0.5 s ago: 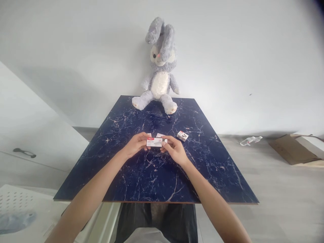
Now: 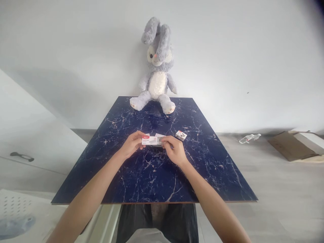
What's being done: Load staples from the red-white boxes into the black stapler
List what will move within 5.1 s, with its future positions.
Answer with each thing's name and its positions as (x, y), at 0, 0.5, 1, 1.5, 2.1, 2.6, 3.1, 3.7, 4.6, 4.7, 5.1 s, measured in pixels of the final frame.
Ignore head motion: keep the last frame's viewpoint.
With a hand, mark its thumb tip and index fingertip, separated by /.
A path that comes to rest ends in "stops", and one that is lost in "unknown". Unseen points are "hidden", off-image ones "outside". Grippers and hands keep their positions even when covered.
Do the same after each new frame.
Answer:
red-white staple box: (150, 140) (152, 141) (150, 141) (152, 140) (152, 138) (157, 143) (164, 156) stops
strip of metal staples: hidden hidden (160, 142) (165, 139) (163, 136) hidden hidden hidden hidden hidden hidden
left hand: (146, 140)/(146, 138) (146, 139)/(146, 137) (145, 140)/(146, 137) (147, 140)/(147, 138) (147, 140)/(147, 137) (151, 147)/(153, 141) (161, 153)/(163, 150) (157, 147)/(157, 148) (146, 138)/(147, 139) stops
right hand: (164, 142)/(161, 142) (162, 142)/(160, 141) (163, 141)/(161, 141) (171, 136)/(169, 139) (169, 135)/(169, 139) (165, 140)/(164, 144) (179, 135)/(169, 131) (159, 151)/(153, 146) (173, 135)/(170, 135) (172, 138)/(168, 138) (164, 146)/(163, 144)

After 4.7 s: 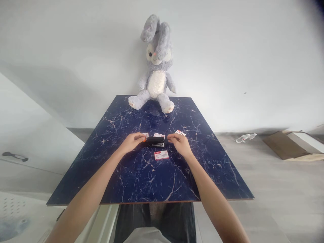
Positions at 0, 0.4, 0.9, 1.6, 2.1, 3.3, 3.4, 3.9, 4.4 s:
left hand: (145, 139)/(146, 138) (145, 139)/(145, 140) (145, 139)/(144, 140) (145, 139)/(143, 141) (145, 139)/(143, 141) (145, 138)/(143, 141) (145, 138)/(144, 141) (146, 146)/(147, 138) (147, 146)/(148, 137)
right hand: (171, 137)/(167, 137) (163, 146)/(162, 144) (173, 138)/(173, 138) (170, 137)/(169, 136) (169, 140)/(167, 140) (166, 143)/(164, 142) (166, 143)/(164, 142) (169, 145)/(169, 138) (162, 149)/(165, 134)

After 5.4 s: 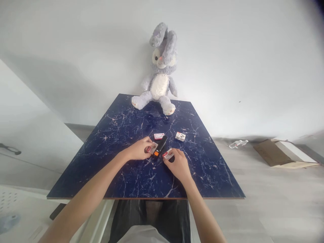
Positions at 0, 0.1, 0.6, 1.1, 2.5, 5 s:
black stapler with orange tip: (160, 146) (160, 146) (160, 146) (160, 146) (166, 150) (167, 149)
red-white staple box: (169, 155) (176, 151) (156, 152) (157, 148) (158, 157) hidden
red-white staple box: (152, 148) (156, 153) (156, 153) (156, 154) hidden hidden
red-white staple box: (159, 136) (159, 136) (159, 136) (157, 132) (159, 151) hidden
left hand: (151, 154)/(157, 148) (153, 158)/(159, 149) (153, 164)/(157, 138) (156, 159)/(159, 143) (159, 162)/(164, 140) unknown
right hand: (168, 158)/(170, 156) (174, 155)/(176, 153) (157, 150)/(156, 145) (154, 137)/(159, 132) (172, 152)/(170, 148) (173, 148)/(171, 141)

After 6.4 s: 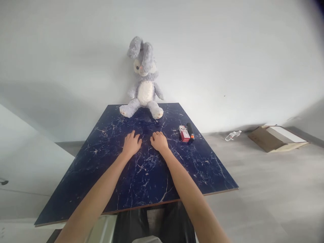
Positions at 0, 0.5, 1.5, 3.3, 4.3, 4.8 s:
black stapler with orange tip: (190, 132) (190, 132) (190, 132) (189, 131) (109, 141) (111, 138)
red-white staple box: (185, 134) (185, 134) (185, 134) (185, 134) (112, 139) (110, 141)
small white box with dark print: (182, 128) (182, 128) (182, 128) (182, 128) (108, 135) (107, 134)
left hand: (140, 139)/(139, 135) (141, 140)/(142, 133) (146, 142)/(145, 134) (111, 143)/(112, 138) (101, 143)/(104, 139) (104, 145)/(105, 139)
right hand: (152, 138)/(153, 140) (152, 137)/(151, 135) (152, 138)/(154, 133) (188, 129)/(190, 132) (116, 136)/(118, 135) (120, 139)/(117, 129)

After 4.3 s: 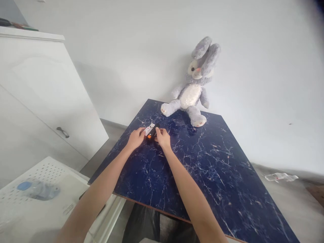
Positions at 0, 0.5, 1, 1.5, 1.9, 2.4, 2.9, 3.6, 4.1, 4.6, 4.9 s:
black stapler with orange tip: (152, 133) (154, 131) (154, 132) (155, 132) (156, 134) (160, 136) (160, 134) stops
red-white staple box: (147, 130) (146, 131) (139, 127) (146, 131) (146, 132) (147, 131) (146, 125) (148, 130) (151, 129) stops
left hand: (144, 131)/(146, 129) (146, 134)/(147, 129) (138, 129)/(138, 127) (146, 132)/(147, 130) (147, 137)/(148, 132) (146, 134)/(146, 131) (143, 128)/(144, 123) (148, 130)/(147, 127) (150, 131)/(149, 127) stops
right hand: (157, 130)/(157, 129) (159, 134)/(158, 123) (159, 134)/(158, 125) (160, 135)/(158, 130) (166, 133)/(162, 128) (173, 133)/(168, 133) (173, 135)/(168, 134) (174, 125)/(173, 125) (161, 121)/(160, 124) stops

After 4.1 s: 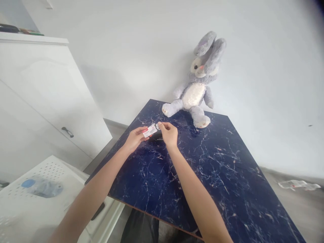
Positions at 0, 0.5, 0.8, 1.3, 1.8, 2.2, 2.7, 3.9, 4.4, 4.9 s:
red-white staple box: (150, 131) (150, 132) (150, 133) (148, 129) (151, 129) (151, 130) (144, 131) (146, 132) (140, 132) (140, 132)
left hand: (148, 132)/(148, 128) (149, 133)/(148, 129) (149, 133)/(148, 130) (145, 131)/(145, 127) (147, 133)/(148, 126) (146, 132)/(149, 126) (142, 130)/(142, 131) (150, 136)/(149, 128) (148, 143)/(147, 141) (172, 150)/(174, 147)
right hand: (160, 123)/(159, 125) (161, 123)/(161, 126) (160, 122)/(160, 127) (157, 126)/(159, 120) (158, 124)/(157, 124) (158, 125)/(156, 125) (165, 126)/(164, 125) (169, 142)/(169, 134) (173, 153)/(170, 147) (190, 152)/(187, 146)

